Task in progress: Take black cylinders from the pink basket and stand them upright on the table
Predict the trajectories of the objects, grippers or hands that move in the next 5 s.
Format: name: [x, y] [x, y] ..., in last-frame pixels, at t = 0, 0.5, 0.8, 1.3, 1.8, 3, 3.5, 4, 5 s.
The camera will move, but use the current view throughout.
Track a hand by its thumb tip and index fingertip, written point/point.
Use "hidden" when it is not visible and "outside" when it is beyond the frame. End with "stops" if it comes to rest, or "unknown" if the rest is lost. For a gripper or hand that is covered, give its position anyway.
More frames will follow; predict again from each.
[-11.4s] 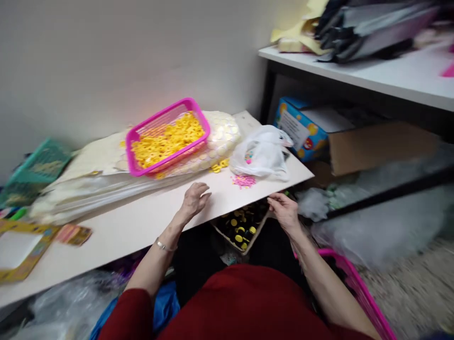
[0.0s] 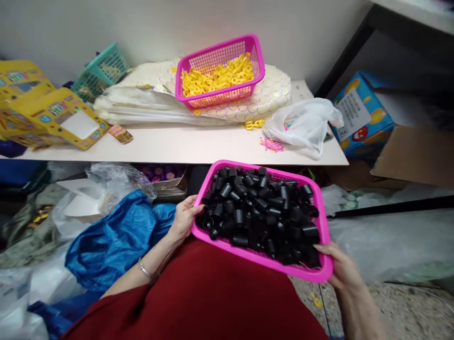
pink basket of black cylinders: [261, 217] [252, 206] [249, 204] [251, 191] stops
black cylinder: hidden hidden hidden hidden [249, 170] [250, 153] [248, 159] [250, 162] [259, 166]
black cylinder: hidden hidden hidden hidden hidden [282, 163] [289, 174] [283, 173] [281, 181]
left hand: [206, 206]/[202, 197] [202, 203]/[200, 195] [200, 192]/[197, 182] [261, 191]/[257, 185] [250, 180]/[251, 172] [254, 159]/[253, 153] [251, 163]/[248, 155] [254, 168]/[253, 160] [269, 175]/[266, 171]
right hand: [309, 245]/[308, 239] [298, 227]/[299, 229] [300, 228]/[302, 216] [279, 149]/[276, 149] [273, 148]/[272, 152] [278, 166]/[281, 159] [282, 178]/[278, 167] [271, 191]/[271, 180] [276, 188]/[278, 174]

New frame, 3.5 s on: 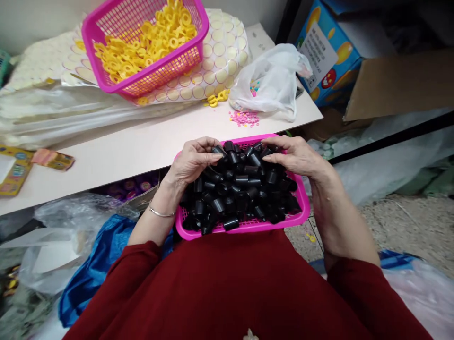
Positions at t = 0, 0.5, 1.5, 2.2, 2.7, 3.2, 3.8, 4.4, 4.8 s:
black cylinder: [220, 154] [225, 156] [240, 162] [218, 136] [191, 128] [187, 130] stops
black cylinder: hidden hidden hidden hidden hidden [265, 160] [283, 178] [288, 185] [277, 190]
black cylinder: [270, 151] [263, 153] [264, 167] hidden hidden hidden hidden hidden hidden
left hand: [225, 156]/[220, 145] [230, 161]/[227, 149] [249, 168]/[245, 161] [224, 140]/[221, 132] [199, 137]/[194, 130] [215, 173]/[219, 169] [230, 190]/[231, 182] [250, 204]/[240, 192] [250, 202]/[249, 195]
right hand: [264, 157]/[257, 146] [257, 176]/[253, 165] [261, 175]/[259, 160] [237, 150]/[242, 148] [265, 149]/[263, 149] [259, 165]/[265, 155] [275, 185]/[283, 169] [279, 191]/[288, 178] [273, 198]/[276, 183]

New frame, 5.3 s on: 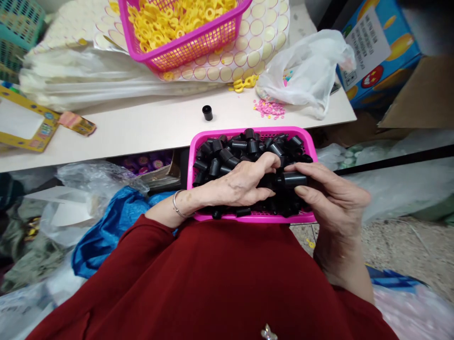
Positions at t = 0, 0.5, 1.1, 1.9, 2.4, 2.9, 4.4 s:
black cylinder: [295, 179] [298, 175] [273, 173] [210, 106] [200, 107] hidden [189, 90]
left hand: [271, 192]/[277, 174] [272, 192]/[278, 171] [276, 189]/[284, 161] [218, 116]/[210, 105] [208, 117]/[204, 108] unknown
right hand: [292, 187]/[295, 167] [293, 184]/[297, 165] [278, 182]/[270, 163] [308, 145]/[305, 147] [290, 127]/[292, 131] [293, 132]/[287, 134] [302, 126]/[303, 113]

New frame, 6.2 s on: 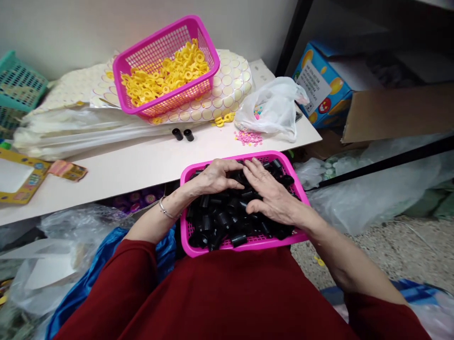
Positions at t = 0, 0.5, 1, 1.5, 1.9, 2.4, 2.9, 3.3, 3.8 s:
black cylinder: [238, 176] [168, 149] [172, 138] stops
black cylinder: hidden hidden hidden hidden hidden [234, 172] [246, 172] [238, 171] [246, 168]
left hand: [247, 188]/[250, 175] [177, 152]/[171, 149] [178, 144]/[174, 139] [230, 179]/[227, 179] [229, 184]/[231, 179] [240, 182]/[242, 170] [253, 182]/[255, 171] [232, 179]/[244, 169] [242, 176]/[247, 170]
right hand: [244, 207]/[239, 164] [277, 170]/[268, 166] [269, 169]/[266, 168] [270, 165]/[265, 167] [272, 169]/[268, 171] [268, 167]/[262, 163] [263, 179]/[259, 165] [270, 179]/[260, 170] [262, 177]/[252, 169]

